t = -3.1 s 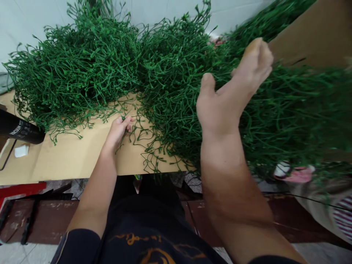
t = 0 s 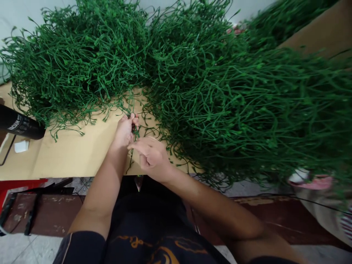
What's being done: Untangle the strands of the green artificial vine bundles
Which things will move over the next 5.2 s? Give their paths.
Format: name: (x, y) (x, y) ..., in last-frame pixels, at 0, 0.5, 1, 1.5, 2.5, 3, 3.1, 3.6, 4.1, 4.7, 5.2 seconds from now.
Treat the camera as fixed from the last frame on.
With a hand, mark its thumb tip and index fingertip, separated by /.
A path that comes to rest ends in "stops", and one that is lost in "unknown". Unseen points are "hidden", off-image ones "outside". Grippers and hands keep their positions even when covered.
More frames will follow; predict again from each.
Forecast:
green artificial vine strand: (133, 132) (134, 128) (137, 127) (138, 128) (126, 122) (135, 125) (137, 125) (138, 127) (131, 126) (133, 123) (128, 121)
left hand: (135, 114)/(136, 116) (130, 109)/(134, 108) (136, 109)/(142, 110) (141, 111)/(146, 111) (128, 111)/(127, 112) (135, 109)/(138, 109) (136, 109)/(138, 109) (133, 108)/(134, 110) unknown
right hand: (142, 150)/(127, 149) (171, 108)/(165, 96) unknown

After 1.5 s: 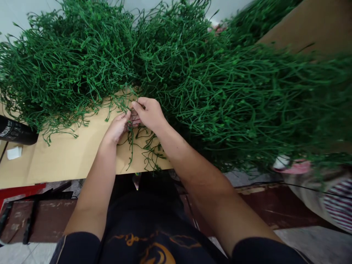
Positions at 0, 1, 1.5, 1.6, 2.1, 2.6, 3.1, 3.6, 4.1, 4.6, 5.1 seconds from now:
green artificial vine strand: (130, 128) (118, 123) (128, 125) (129, 125) (130, 127) (122, 126) (125, 124) (120, 121) (125, 125) (130, 125) (128, 122)
left hand: (132, 111)/(137, 111) (120, 112)/(119, 113) (126, 110)/(129, 109) (127, 110)/(129, 110) (124, 108)/(125, 110) unknown
right hand: (131, 103)/(134, 112) (114, 135)/(117, 142) (188, 68)/(220, 27) (149, 93)/(162, 80) (126, 107)/(127, 118) (120, 132)/(120, 136) (156, 95)/(160, 76) (130, 123)/(129, 126) (189, 67)/(201, 40) (127, 106)/(134, 111) (131, 106)/(136, 110)

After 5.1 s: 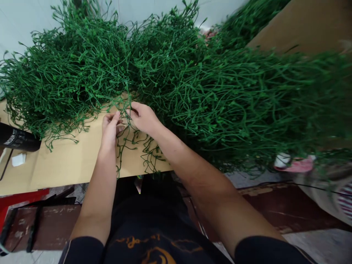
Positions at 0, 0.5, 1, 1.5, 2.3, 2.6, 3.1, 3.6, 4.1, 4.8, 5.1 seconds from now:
green artificial vine strand: (125, 126) (121, 129) (119, 131) (119, 132) (120, 133) (122, 130) (124, 130) (126, 130) (116, 131) (119, 129) (120, 130)
left hand: (119, 109)/(116, 114) (121, 111)/(118, 116) (112, 110)/(113, 113) unknown
right hand: (128, 111)/(133, 115) (119, 118)/(124, 119) (125, 114)/(121, 123) (124, 128)/(123, 140) (143, 90)/(126, 104) (141, 91)/(127, 101) (137, 95)/(135, 94) (133, 116)/(135, 118) (135, 118)/(140, 132) (126, 118)/(130, 113) (128, 110)/(133, 106)

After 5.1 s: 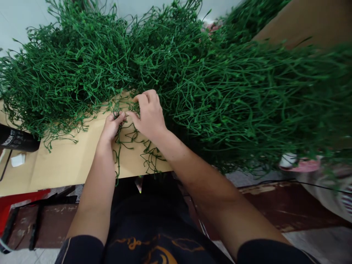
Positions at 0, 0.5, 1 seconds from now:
left hand: (125, 113)/(123, 118) (128, 112)/(125, 120) (115, 109)/(116, 114)
right hand: (127, 109)/(133, 104) (130, 98)/(131, 104) (119, 109)/(123, 117)

